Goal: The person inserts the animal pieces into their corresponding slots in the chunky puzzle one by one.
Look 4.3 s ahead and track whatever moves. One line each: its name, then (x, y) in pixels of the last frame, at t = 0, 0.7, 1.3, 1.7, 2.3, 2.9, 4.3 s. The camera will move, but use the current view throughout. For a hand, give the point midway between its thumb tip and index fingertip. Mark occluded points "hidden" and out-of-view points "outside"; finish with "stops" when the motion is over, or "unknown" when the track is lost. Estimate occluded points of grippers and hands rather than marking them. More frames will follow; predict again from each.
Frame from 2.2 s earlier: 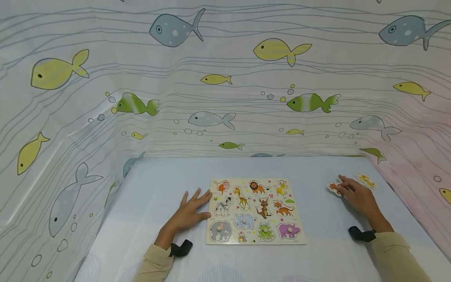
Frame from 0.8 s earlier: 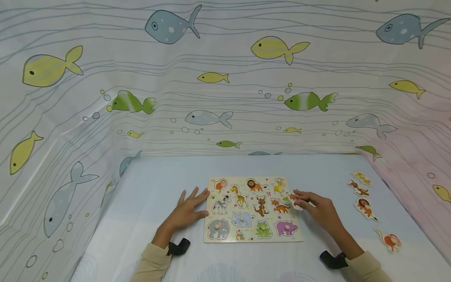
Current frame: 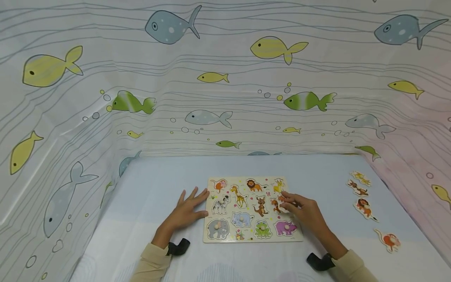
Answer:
right hand: (280, 207) (274, 207) (273, 206) (273, 208) (273, 208) (272, 205) (353, 176)

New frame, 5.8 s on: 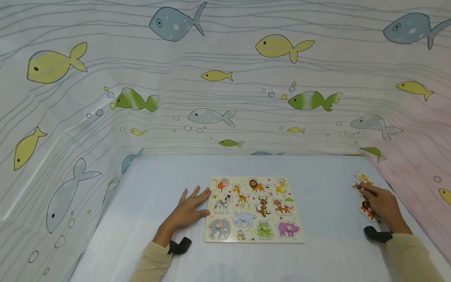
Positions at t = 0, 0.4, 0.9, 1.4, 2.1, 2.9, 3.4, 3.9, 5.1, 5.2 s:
brown kangaroo puzzle piece: (361, 188) (361, 189) (360, 190) (359, 185) (332, 186) (301, 194) (285, 196) (273, 200) (263, 207) (263, 207)
right hand: (359, 187) (360, 188) (360, 189) (356, 185) (329, 186) (298, 195) (281, 200) (268, 204) (258, 201) (258, 202)

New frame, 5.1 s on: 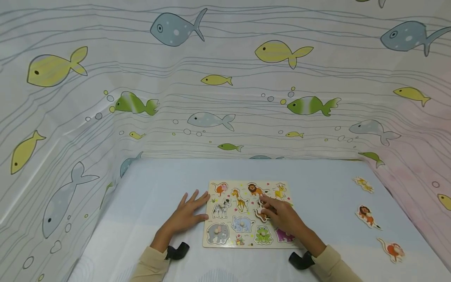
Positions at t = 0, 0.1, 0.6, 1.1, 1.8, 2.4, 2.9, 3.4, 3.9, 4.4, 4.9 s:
right hand: (257, 205) (257, 206) (255, 207) (255, 208) (255, 211) (273, 198) (318, 185) (358, 178) (369, 178) (367, 179) (364, 181)

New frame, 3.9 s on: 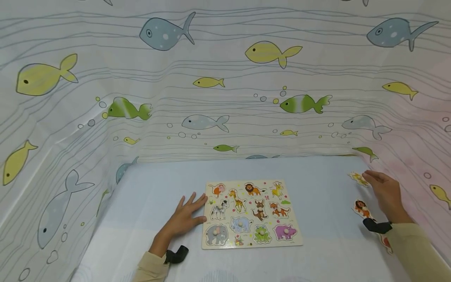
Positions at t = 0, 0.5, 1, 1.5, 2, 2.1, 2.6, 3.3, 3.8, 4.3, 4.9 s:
yellow animal puzzle piece: (359, 179) (357, 178) (355, 178) (355, 177) (354, 178) (354, 178) (351, 171) (316, 171) (296, 177) (286, 184) (281, 187)
right hand: (363, 173) (361, 174) (359, 176) (359, 178) (358, 179) (358, 179) (350, 168) (314, 168) (293, 176) (282, 181) (277, 186)

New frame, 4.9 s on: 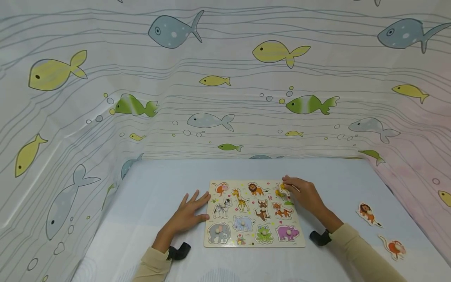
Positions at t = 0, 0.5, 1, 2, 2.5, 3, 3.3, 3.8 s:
right hand: (281, 186) (278, 188) (278, 189) (276, 190) (275, 191) (275, 191) (280, 183) (306, 183)

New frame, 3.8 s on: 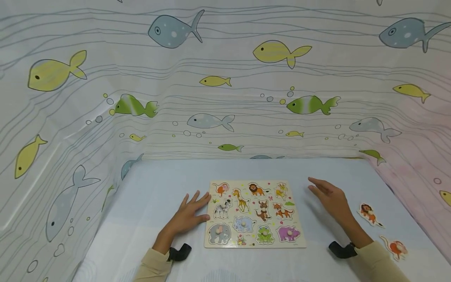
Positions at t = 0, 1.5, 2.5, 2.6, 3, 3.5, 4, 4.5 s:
lion puzzle piece: (369, 214) (369, 214) (368, 213) (368, 212) (365, 209) (352, 204) (333, 196) (309, 188)
right hand: (307, 183) (373, 209) (369, 211) (369, 212) (367, 209) (353, 202) (333, 194) (306, 187)

